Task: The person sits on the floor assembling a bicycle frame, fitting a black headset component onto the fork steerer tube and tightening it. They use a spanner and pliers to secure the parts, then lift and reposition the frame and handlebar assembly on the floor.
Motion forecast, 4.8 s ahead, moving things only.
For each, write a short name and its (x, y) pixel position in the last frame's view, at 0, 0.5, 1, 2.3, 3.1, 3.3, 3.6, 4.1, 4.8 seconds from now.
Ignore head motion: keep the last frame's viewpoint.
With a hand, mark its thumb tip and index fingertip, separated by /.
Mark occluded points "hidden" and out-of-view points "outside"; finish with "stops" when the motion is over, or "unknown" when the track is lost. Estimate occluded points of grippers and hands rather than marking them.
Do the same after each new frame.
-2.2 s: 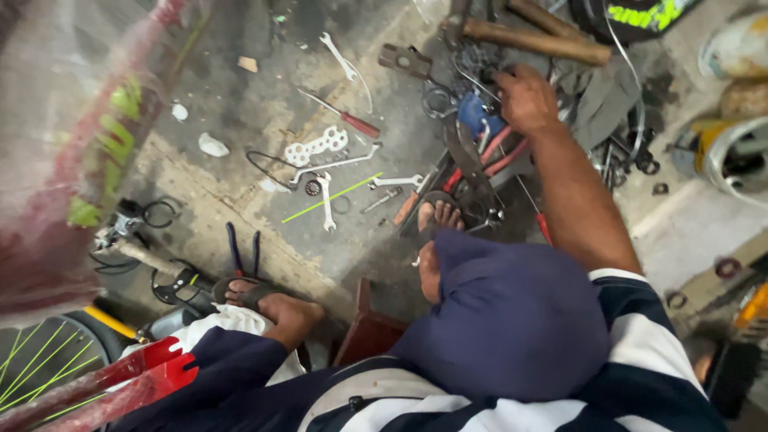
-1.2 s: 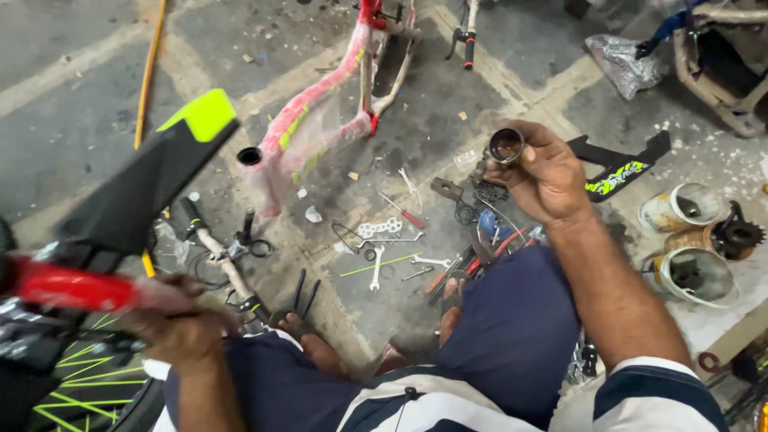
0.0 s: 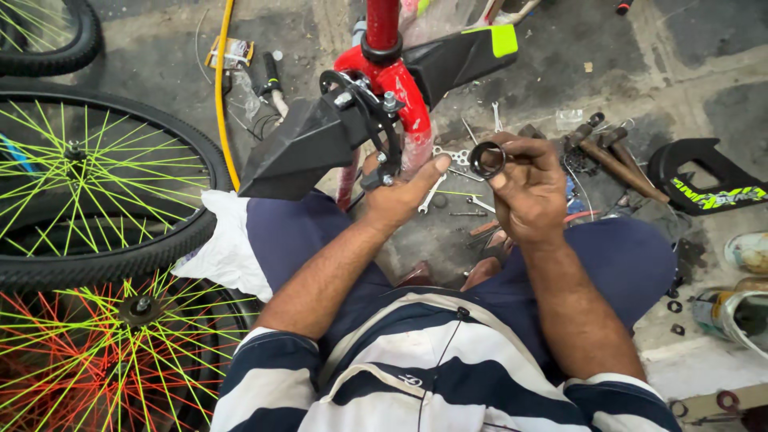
pink bicycle frame in plastic wrap: (446, 17) (446, 17) (446, 17) (446, 17) (440, 15) (456, 6) outside outside outside
red fork with black mudguard: (386, 94) (445, 112) (461, 119) (490, 112) (478, 146) (460, 156) (445, 152) (450, 118) (440, 116)
black headset race ring: (486, 158) outside outside (485, 73) (474, 120) (455, 134) (441, 133) (453, 95) (442, 90)
left hand: (442, 164)/(428, 157) (470, 187)/(461, 165) (479, 197)/(469, 169) (465, 236)/(463, 196) (397, 57)/(374, 26) (405, 61)/(368, 13) outside outside outside
right hand: (495, 179)/(511, 150) outside outside (488, 152)/(492, 144) (484, 175)/(483, 177) (470, 173)/(467, 183) (458, 170)/(453, 179) (465, 135)/(457, 155) (454, 131)/(449, 153)

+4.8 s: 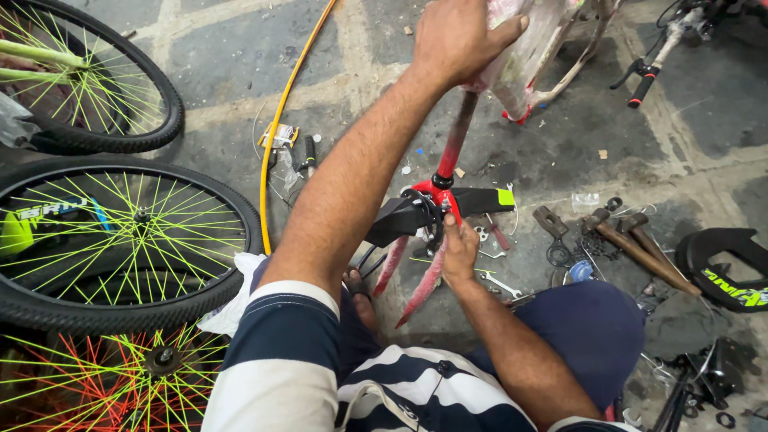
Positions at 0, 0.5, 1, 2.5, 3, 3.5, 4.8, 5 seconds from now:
pink bicycle frame in plastic wrap: (540, 50) (524, 63) (514, 72) hidden hidden (457, 187) hidden hidden
red fork with black mudguard: (439, 202) (437, 183) (428, 187) (435, 230) (448, 242) (446, 242) hidden hidden
black headset race ring: (442, 180) (439, 159) (429, 168) hidden hidden hidden hidden hidden
left hand: (521, 26)/outside (484, 95)/(458, 55) (463, 124)/(440, 86) unknown
right hand: (452, 217)/(448, 234) (442, 197)/(436, 209) (435, 205)/(429, 218) (440, 240)/(440, 236) (451, 252)/(450, 245) (446, 254)/(453, 250) outside outside

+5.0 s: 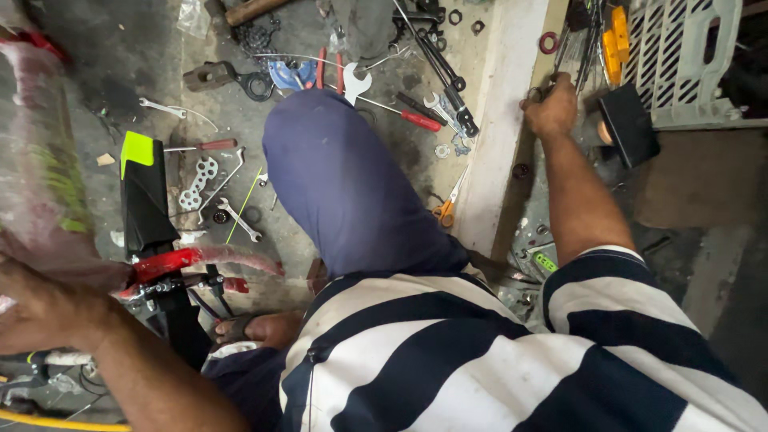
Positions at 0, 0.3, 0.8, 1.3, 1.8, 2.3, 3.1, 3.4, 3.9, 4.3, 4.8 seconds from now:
red fork with black mudguard: hidden (167, 268) (108, 318) (114, 319) (116, 314) (115, 315) (164, 266) (164, 261) (165, 256) (139, 259) (121, 302)
caged ball bearing ring: (539, 92) (491, 56) outside outside outside outside hidden hidden hidden hidden hidden
right hand: (523, 102)/(555, 77) (532, 90)/(558, 69) outside outside outside (29, 227)/outside (317, 37)/outside (453, 78)/(463, 49) (518, 40)/(540, 19) outside (206, 3)/outside

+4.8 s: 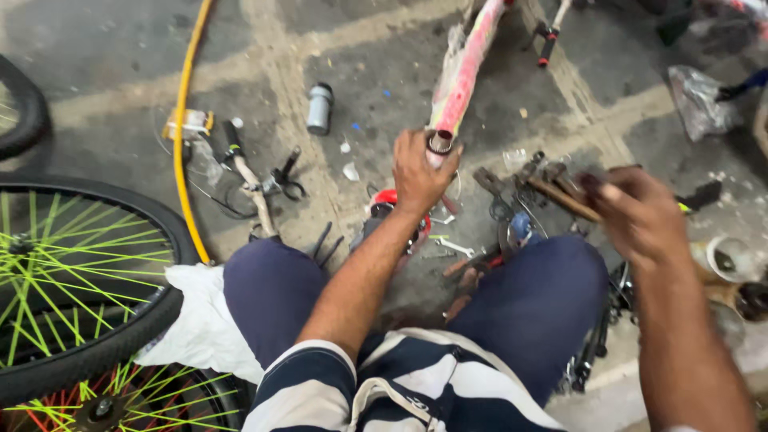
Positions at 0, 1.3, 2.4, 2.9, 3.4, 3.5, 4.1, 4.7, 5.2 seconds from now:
pink bicycle frame in plastic wrap: (468, 66) (455, 40) (446, 63) (444, 68) (444, 71) (443, 70) (441, 70) (441, 72) (449, 84)
black threaded headset cup: (590, 184) (440, 128) (440, 138) (445, 136) (440, 138) (442, 140) (439, 140) (440, 140) (454, 134)
left hand: (459, 150)/(435, 135) (453, 146)/(434, 126) (454, 150)/(433, 129) (455, 153)/(433, 128) (456, 151)/(433, 131) (456, 152)/(434, 130) (456, 151)/(432, 130) (456, 152)/(432, 129) (455, 175)/(431, 140)
right hand: (610, 194)/(603, 187) (440, 139)/(445, 122) (440, 144)/(443, 125) (443, 143)/(464, 125) (443, 140)/(440, 109) (442, 129)/(448, 104) (443, 131)/(446, 104) (439, 110)/(453, 96) (462, 139)/(456, 110)

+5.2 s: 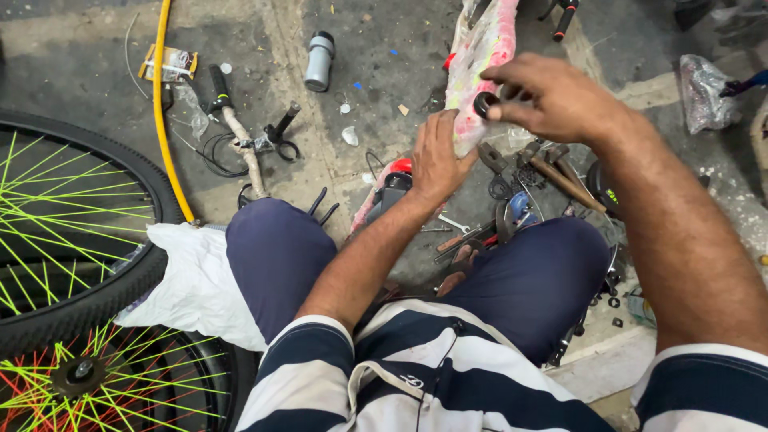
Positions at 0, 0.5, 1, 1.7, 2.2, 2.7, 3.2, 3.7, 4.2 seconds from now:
pink bicycle frame in plastic wrap: (484, 48) (482, 54) (478, 56) (475, 45) (477, 30) stops
black threaded headset cup: (487, 106) (490, 106) (484, 104) (476, 96) (472, 93) (473, 89) stops
left hand: (475, 149)/(455, 108) (476, 151)/(453, 114) (476, 146)/(448, 112) (474, 137)/(446, 108) (471, 131)/(444, 104) stops
right hand: (496, 112)/(493, 78) (483, 129)/(488, 94) (469, 125)/(486, 94) (468, 116)/(482, 84) (461, 108)/(489, 88) (454, 108)/(475, 83) (460, 113)/(480, 82) (450, 99)/(478, 76) (456, 94)/(495, 83)

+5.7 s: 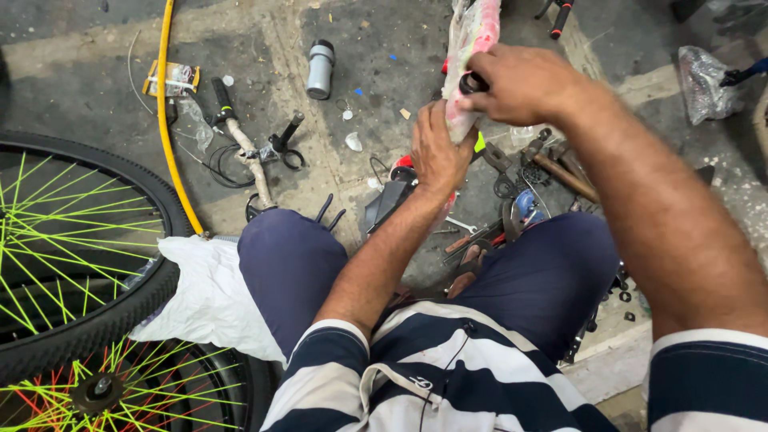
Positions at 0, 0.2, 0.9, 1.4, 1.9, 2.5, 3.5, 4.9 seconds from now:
pink bicycle frame in plastic wrap: (473, 36) (473, 36) (471, 43) (472, 40) (480, 24) outside (481, 10) (454, 115)
right hand: (456, 98)/(481, 76) (458, 96)/(497, 85) (458, 101)/(480, 79) (459, 97)/(491, 77) (458, 95)/(486, 76) (451, 88)/(487, 78) (452, 99)/(474, 79) (444, 105)/(466, 93)

